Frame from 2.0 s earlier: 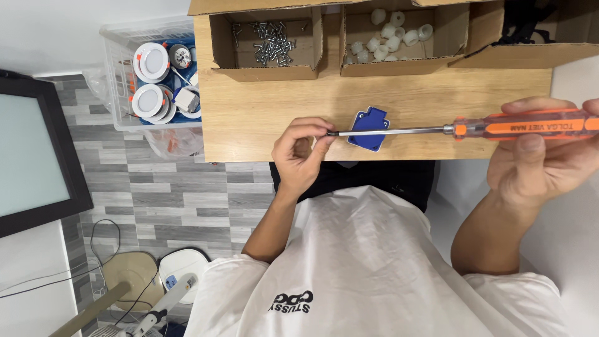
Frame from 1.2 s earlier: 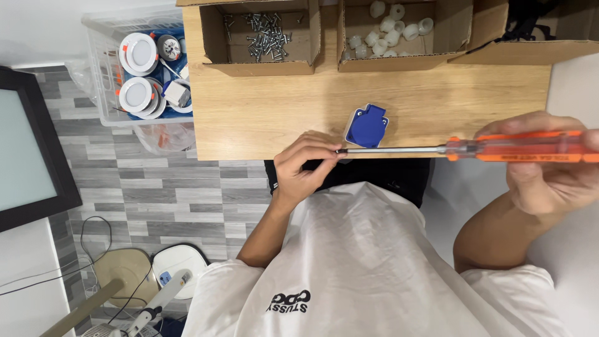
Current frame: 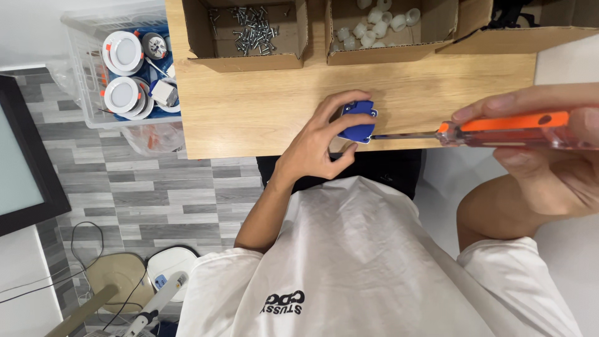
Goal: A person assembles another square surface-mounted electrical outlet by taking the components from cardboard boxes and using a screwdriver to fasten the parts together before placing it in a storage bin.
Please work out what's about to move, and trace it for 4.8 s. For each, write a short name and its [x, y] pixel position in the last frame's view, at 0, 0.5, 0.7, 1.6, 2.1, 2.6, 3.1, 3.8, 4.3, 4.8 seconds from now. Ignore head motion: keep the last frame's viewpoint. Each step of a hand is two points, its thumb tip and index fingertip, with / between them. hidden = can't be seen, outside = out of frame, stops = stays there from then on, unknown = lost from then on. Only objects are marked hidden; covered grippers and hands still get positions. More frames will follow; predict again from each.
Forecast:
orange-handled screwdriver: [463, 134] [449, 136] [449, 136] [448, 127] [444, 142] [445, 145] [447, 141] [443, 144] [437, 144] [438, 139]
blue and white square outlet: [357, 122] [354, 129] stops
left hand: [352, 143]/[373, 122] [365, 146]/[369, 120] stops
right hand: [513, 147]/[517, 129] [448, 157]/[508, 106] [430, 179]/[517, 106] [413, 148]/[522, 75] [439, 165]/[497, 95] [470, 162]/[423, 124] [414, 155]/[502, 147] [461, 165]/[431, 133] [396, 179]/[481, 117] [427, 158]/[463, 110]

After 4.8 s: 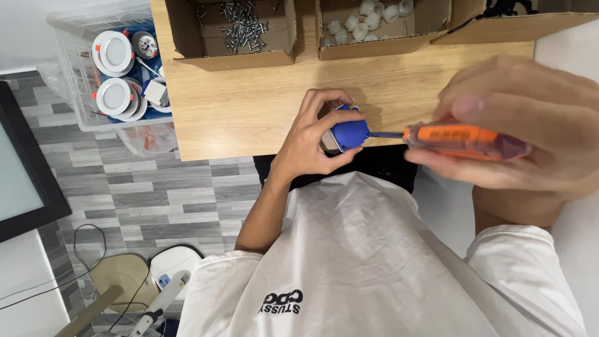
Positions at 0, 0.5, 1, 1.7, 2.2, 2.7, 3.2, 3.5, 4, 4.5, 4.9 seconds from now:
orange-handled screwdriver: [431, 137] [425, 135] [424, 138] [426, 137] [420, 146] [420, 146] [416, 158] [417, 145] [425, 132] [379, 47] [306, 11]
small metal screw: [369, 134] [369, 133] [368, 134] [368, 134] [369, 134] [369, 134] [370, 129] [368, 126] [363, 120] [368, 120] [367, 118]
left hand: [362, 145]/[362, 117] [363, 145]/[363, 117] [363, 146]/[363, 116] [363, 145]/[363, 117] [362, 144]/[363, 116] [362, 144]/[362, 116] [365, 141]/[363, 112] [367, 138]/[361, 110] [368, 132]/[355, 104] stops
right hand: [421, 156]/[455, 107] [422, 163]/[449, 110] [403, 158]/[449, 105] [449, 142]/[451, 106] [380, 149]/[433, 131] [461, 157]/[452, 137] [443, 168]/[408, 147] [412, 167]/[451, 128] [424, 155]/[439, 110] [402, 68]/[416, 33] [310, 24]/[329, 10]

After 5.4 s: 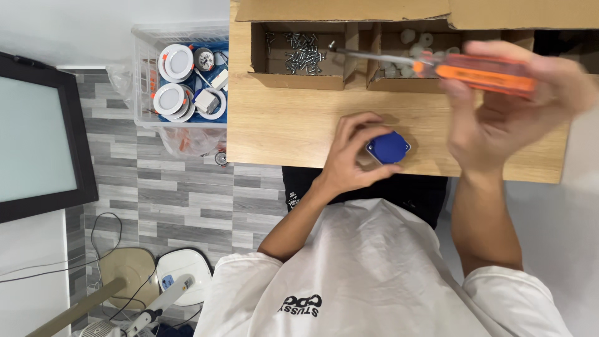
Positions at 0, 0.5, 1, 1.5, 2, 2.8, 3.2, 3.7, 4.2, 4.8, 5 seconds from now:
orange-handled screwdriver: [435, 66] [478, 136] [473, 146] [485, 165] [507, 182] [492, 167] [468, 171] [469, 177] [470, 175] [465, 169] [465, 181]
blue and white square outlet: [387, 148] [384, 147] [384, 147] [384, 147] [386, 149] [382, 158] stops
small metal screw: [332, 46] [342, 134] [338, 148] [353, 171] [384, 180] [403, 160] [405, 158] [401, 161] [402, 160] [407, 156] [401, 160]
left hand: [399, 169]/[387, 130] [339, 148]/[336, 125] [346, 150]/[342, 143] [362, 177]/[358, 164] [378, 161]/[394, 154] [391, 177]/[391, 154] [389, 184]/[388, 137] stops
right hand: [449, 72]/[532, 67] [530, 140]/[584, 119] [520, 151]/[584, 131] [532, 170]/[556, 150] [572, 198]/[584, 157] [522, 176]/[541, 150] [458, 178]/[511, 156] [430, 188]/[518, 190] [478, 187]/[463, 163] [460, 201]/[490, 141] [476, 175]/[463, 141]

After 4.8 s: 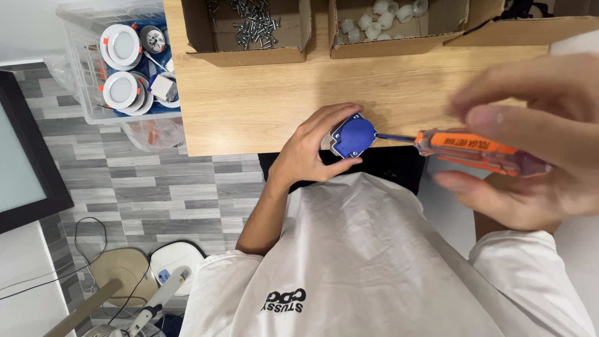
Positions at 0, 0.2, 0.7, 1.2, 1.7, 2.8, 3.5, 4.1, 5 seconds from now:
orange-handled screwdriver: [442, 145] [444, 152] [444, 142] [445, 146] [440, 139] [433, 143] [429, 140] [427, 147] [424, 151]
right hand: [438, 180]/[467, 111] [454, 144]/[440, 107] [408, 150]/[483, 111] [453, 161]/[432, 126] [394, 170]/[481, 117] [413, 170]/[458, 112] [380, 145]/[462, 121] [425, 161]/[443, 144] [437, 151]/[432, 145]

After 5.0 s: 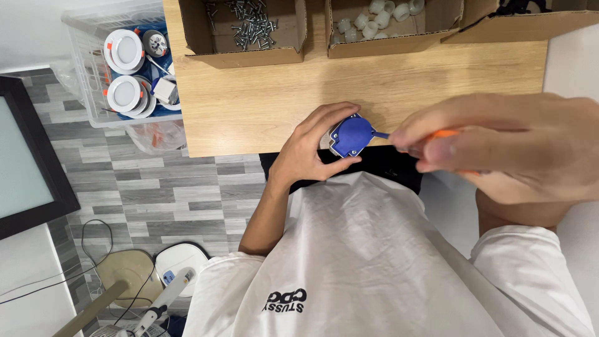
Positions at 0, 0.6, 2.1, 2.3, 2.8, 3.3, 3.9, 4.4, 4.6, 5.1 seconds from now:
orange-handled screwdriver: [419, 148] [421, 139] [427, 144] [431, 149] [430, 150] [435, 121] [505, 130] [434, 89] [409, 96] [398, 97]
blue and white square outlet: [351, 136] [351, 136] [350, 137] [351, 137] [354, 139] [353, 138] [349, 137] [348, 137] [348, 137] [367, 144]
left hand: [363, 159]/[356, 109] [362, 159]/[357, 110] [363, 160]/[356, 111] [364, 159]/[358, 114] [366, 158]/[362, 116] [364, 154]/[363, 116] [360, 149]/[360, 113] [363, 163]/[348, 108] [362, 154]/[353, 115] [362, 160]/[366, 127]
right hand: [434, 148]/[426, 141] [429, 160]/[432, 122] [404, 164]/[443, 130] [411, 169]/[446, 132] [419, 166]/[429, 144] [422, 168]/[431, 137] [576, 113]/[567, 129] [463, 88]/[503, 82] [428, 106]/[449, 92] [414, 115]/[436, 95]

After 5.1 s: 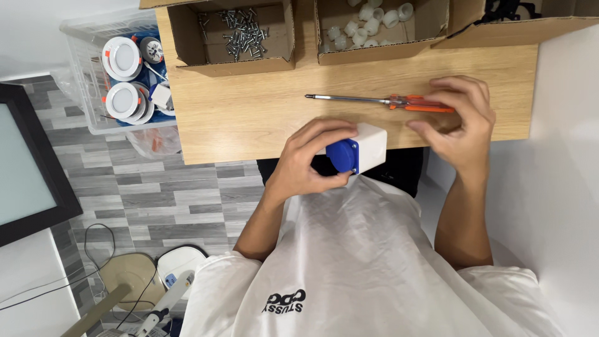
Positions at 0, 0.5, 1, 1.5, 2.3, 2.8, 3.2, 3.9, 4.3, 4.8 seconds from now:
blue and white square outlet: [357, 150] [364, 154] [364, 160] [360, 157] [357, 159] [356, 159] [354, 158] [350, 153] [355, 154] [351, 157]
left hand: [353, 165]/[355, 133] [353, 161]/[365, 151] [354, 195]/[353, 125] [354, 176]/[362, 156] [359, 180]/[352, 144] [355, 191]/[348, 130] [357, 184]/[353, 145] [350, 175]/[341, 123] [355, 177]/[350, 139] [353, 182]/[346, 128]
right hand: [405, 120]/[426, 100] [393, 163]/[382, 120] [371, 178]/[385, 135] [383, 179]/[381, 124] [369, 184]/[377, 131] [359, 184]/[373, 162] [382, 179]/[379, 116] [358, 175]/[367, 130] [357, 178]/[367, 123] [350, 175]/[360, 143]

